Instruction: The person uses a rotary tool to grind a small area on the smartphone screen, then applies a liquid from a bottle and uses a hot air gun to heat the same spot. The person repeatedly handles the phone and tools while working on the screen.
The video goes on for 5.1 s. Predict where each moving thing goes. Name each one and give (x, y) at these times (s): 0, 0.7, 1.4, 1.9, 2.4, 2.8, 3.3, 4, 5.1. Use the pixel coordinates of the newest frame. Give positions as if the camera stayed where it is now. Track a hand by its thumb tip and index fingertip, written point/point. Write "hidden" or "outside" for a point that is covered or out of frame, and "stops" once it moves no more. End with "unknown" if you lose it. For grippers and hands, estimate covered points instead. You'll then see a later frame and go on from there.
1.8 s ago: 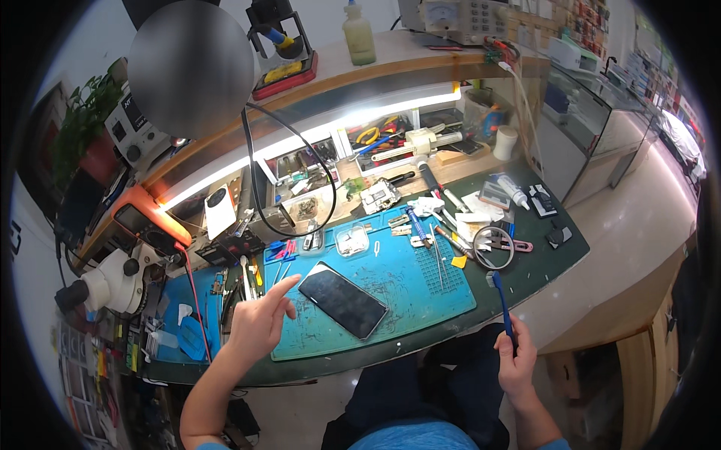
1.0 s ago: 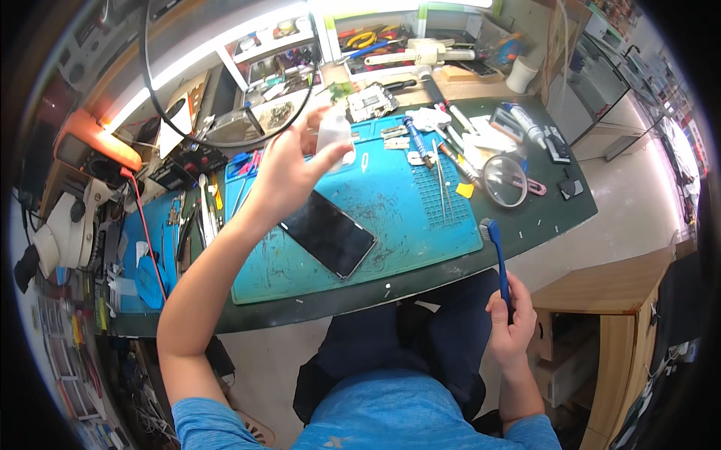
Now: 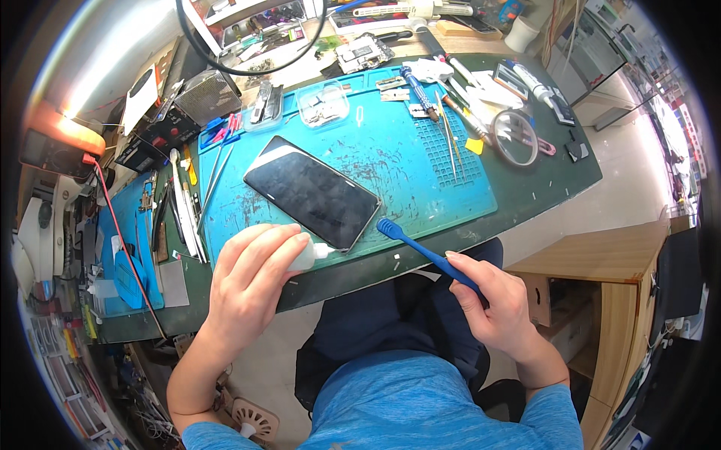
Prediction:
small translucent squeeze bottle: (300, 253) (257, 241) (229, 240) (314, 214) (330, 203) (289, 190) (280, 196) (277, 195) (102, 254)
blue toothbrush: (433, 258) (388, 260) (369, 298) (469, 215) (448, 212) (433, 215) (419, 221) (433, 211) (489, 131)
left hand: (293, 270)/(303, 237) (268, 258)/(247, 216) (244, 260)/(215, 218) (303, 237)/(311, 194) (311, 228)/(328, 186) (289, 215)/(270, 171) (278, 221)/(263, 178) (276, 220)/(262, 179) (110, 253)/(91, 245)
right hand: (455, 285)/(450, 253) (435, 299)/(413, 272) (434, 305)/(404, 279) (486, 246)/(483, 215) (473, 246)/(468, 214) (474, 247)/(457, 216) (470, 243)/(447, 213) (473, 242)/(453, 209) (505, 166)/(501, 140)

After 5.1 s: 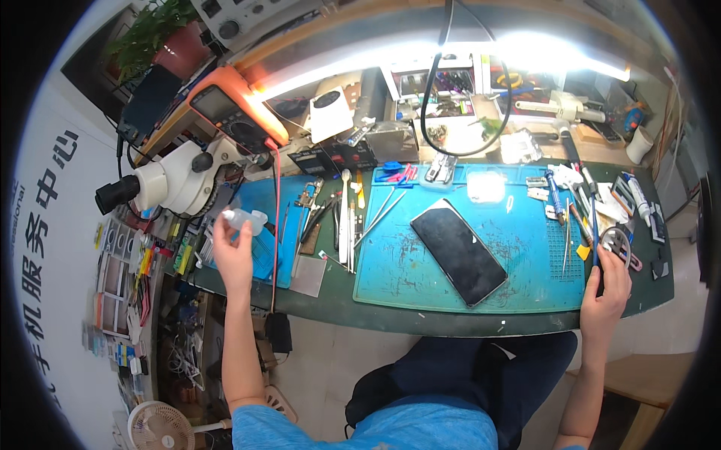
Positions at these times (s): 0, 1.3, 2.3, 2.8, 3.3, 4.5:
small translucent squeeze bottle: (243, 222) (321, 219) stops
left hand: (248, 224)/(230, 208) (295, 196)/(253, 159) (265, 24)/(198, 8) (247, 24)/outside (228, 37)/(197, 11) (279, 4)/outside
right hand: (599, 272)/(601, 248) (591, 270)/(595, 249) (594, 269)/(598, 251) (593, 264)/(598, 245) (592, 271)/(602, 251) (304, 277)/(303, 270)

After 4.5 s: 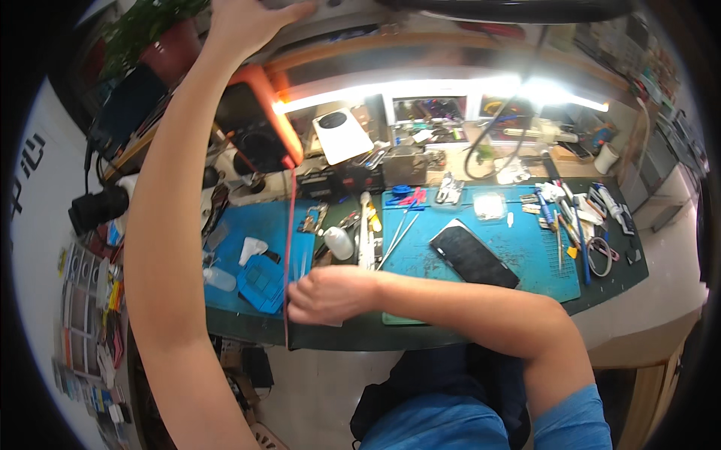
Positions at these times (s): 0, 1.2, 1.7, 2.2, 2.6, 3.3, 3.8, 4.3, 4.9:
metal tweezers: (300, 270) (584, 320) (582, 319) (595, 277) (570, 16) hidden hidden hidden (561, 59)
blue-handled soldering iron: outside outside outside outside outside outside outside outside (536, 0)
left hand: (304, 12)/outside (280, 28)/outside (276, 28)/outside (278, 28)/outside (275, 31)/outside (267, 40)/outside (265, 41)/outside (276, 44)/(245, 29) (262, 48)/(263, 30)
right hand: (313, 306)/(312, 299) (587, 295)/(573, 275) (585, 294)/(573, 276) (589, 272)/(594, 257) (535, 22)/(562, 14) (552, 23)/(570, 26) (515, 28)/(528, 15) (443, 30)/(493, 22) (484, 28)/(518, 26)

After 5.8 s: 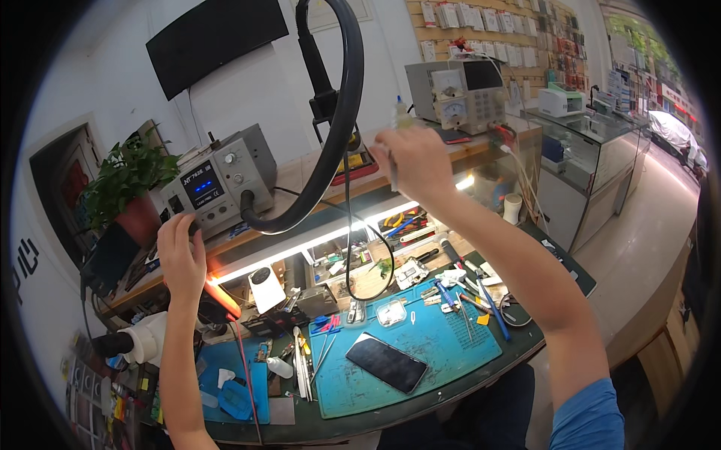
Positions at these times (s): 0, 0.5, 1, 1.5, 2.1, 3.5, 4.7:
black hot air gun with hose: (318, 77) (318, 77) (315, 92) (222, 48) (351, 362) (353, 333) (315, 338)
metal tweezers: (393, 169) (419, 107) (432, 164) (510, 232) (516, 356) (489, 333) hidden
left hand: (193, 232)/(192, 220) (265, 262)/(259, 250) (322, 72)/(313, 75) (237, 55)/(218, 49) (334, 359)/(342, 321) (307, 320)/(313, 294) (298, 323)/(291, 296)
right hand: (374, 155)/(382, 143) (394, 135)/(407, 121) (406, 180)/(421, 173) (483, 241)/(497, 242) (509, 337)/(507, 299) (493, 323)/(481, 308) (453, 318)/(448, 304)

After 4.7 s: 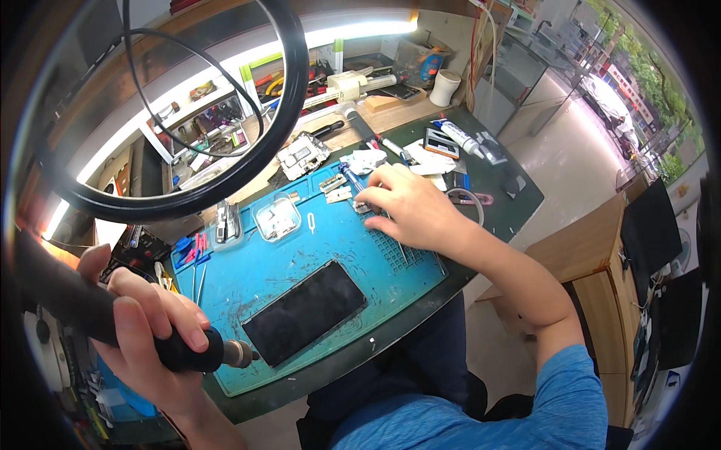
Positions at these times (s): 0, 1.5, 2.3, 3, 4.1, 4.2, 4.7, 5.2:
black hot air gun with hose: (141, 328) (191, 290) (230, 224) (230, 226) hidden hidden hidden hidden
thin razor blade: (363, 206) (377, 251) (344, 255) (358, 249) hidden hidden hidden (348, 247)
left hand: (113, 296)/(105, 233) (166, 261)/(164, 204) (223, 234)/(211, 169) (232, 228)/(216, 168) unknown
right hand: (371, 221)/(363, 200) (389, 263)/(380, 248) (351, 269)/(350, 252) (361, 262)/(358, 242) (344, 257)/(340, 244) (343, 260)/(339, 247) (347, 259)/(344, 245) (356, 253)/(357, 246)

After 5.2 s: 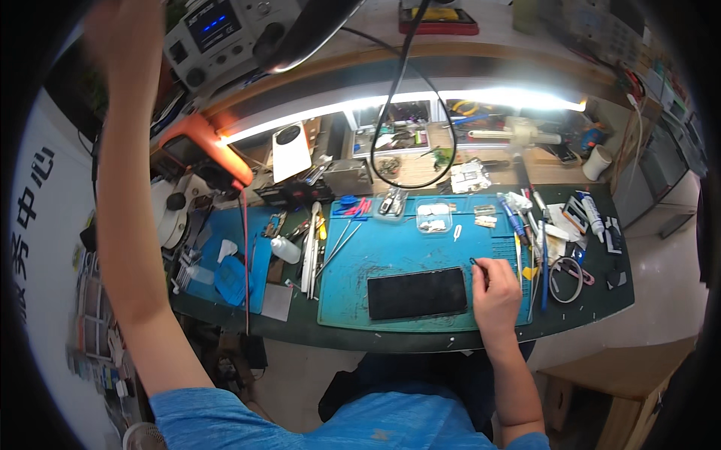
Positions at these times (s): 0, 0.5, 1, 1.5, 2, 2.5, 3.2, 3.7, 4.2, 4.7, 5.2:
small translucent squeeze bottle: (286, 250) (288, 252) (331, 281) (318, 280) (327, 282) (424, 276) (432, 271) (430, 270) (421, 265) (381, 251) (378, 258)
thin razor blade: (475, 262) (476, 268) (471, 278) stops
right hand: (478, 270)/(482, 265) (473, 272)/(481, 280) (469, 283)/(476, 289) (468, 285)/(475, 291) stops

